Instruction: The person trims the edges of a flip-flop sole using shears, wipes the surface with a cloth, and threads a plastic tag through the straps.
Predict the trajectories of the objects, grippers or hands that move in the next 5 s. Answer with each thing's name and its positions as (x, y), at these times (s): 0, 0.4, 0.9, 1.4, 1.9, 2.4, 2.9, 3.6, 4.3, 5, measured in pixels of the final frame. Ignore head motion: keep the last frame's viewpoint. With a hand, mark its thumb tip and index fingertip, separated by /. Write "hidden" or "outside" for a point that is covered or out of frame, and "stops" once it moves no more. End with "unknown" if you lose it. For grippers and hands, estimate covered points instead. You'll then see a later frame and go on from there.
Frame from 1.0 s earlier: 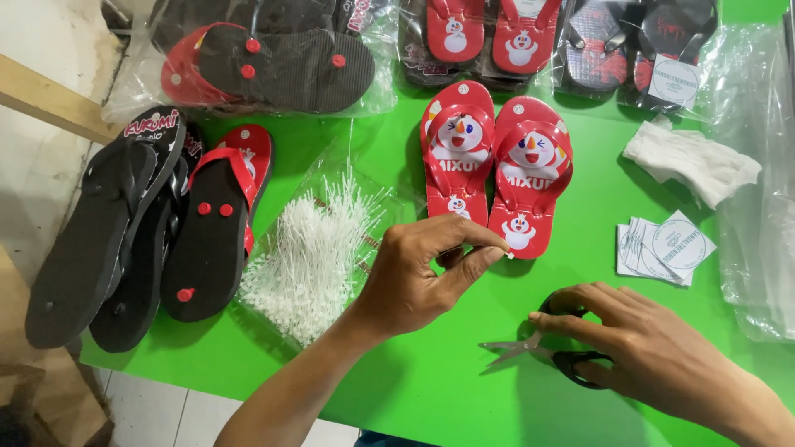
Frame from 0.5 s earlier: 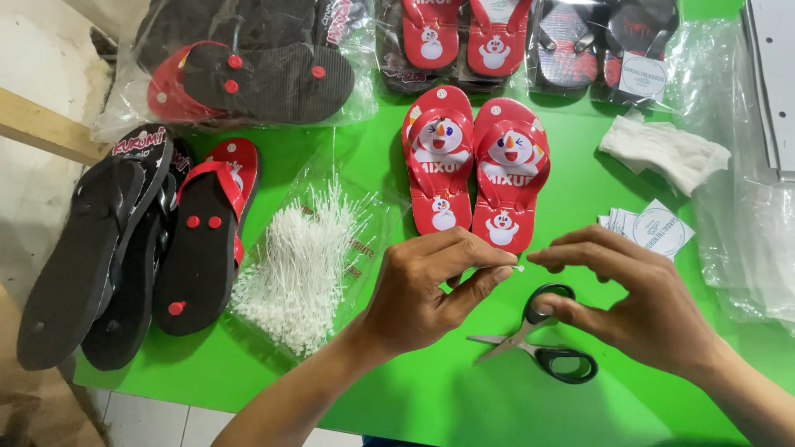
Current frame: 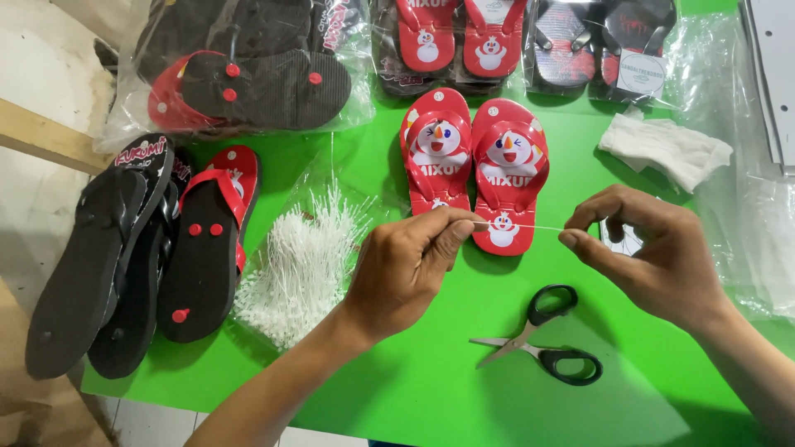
thin white plastic loop tag: (522, 226) (527, 212) (514, 184) hidden hidden hidden (476, 148) (475, 153) stops
left hand: (469, 229)/(481, 222) (518, 211)/(506, 217) (506, 188)/(505, 186) (442, 159)/(445, 143) (451, 150)/(449, 154) (458, 147)/(453, 147) (468, 149)/(466, 145) (467, 150)/(462, 150) (473, 157)/(468, 155) (468, 161)/(469, 160)
right hand: (567, 242)/(570, 233) (536, 224)/(539, 213) (524, 189)/(529, 186) (522, 155)/(531, 154) (499, 159)/(504, 155) (532, 152)/(532, 148) (488, 150)/(487, 142) (481, 152)/(480, 145) (486, 157)/(482, 152) (478, 155)/(479, 156)

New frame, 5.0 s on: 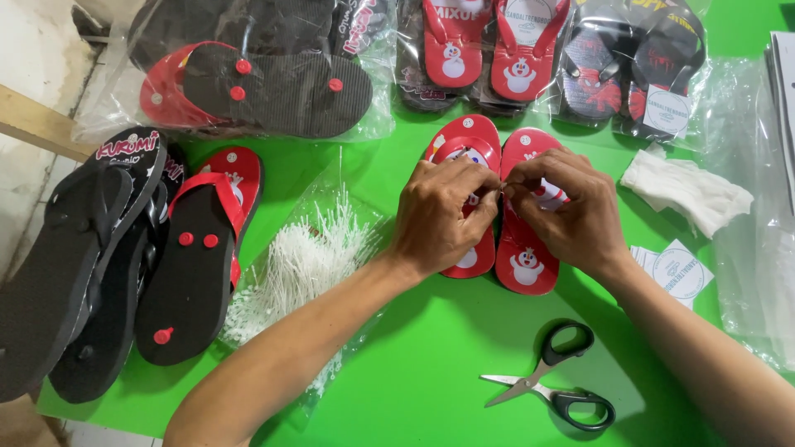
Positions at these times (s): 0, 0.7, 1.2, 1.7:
thin white plastic loop tag: (502, 185) (505, 190) (498, 215) (498, 215)
left hand: (497, 191)/(497, 190) (496, 188)/(492, 187) (487, 185)/(493, 167) (503, 193)/(501, 170)
right hand: (508, 186)/(510, 188) (528, 177)/(528, 168) unknown

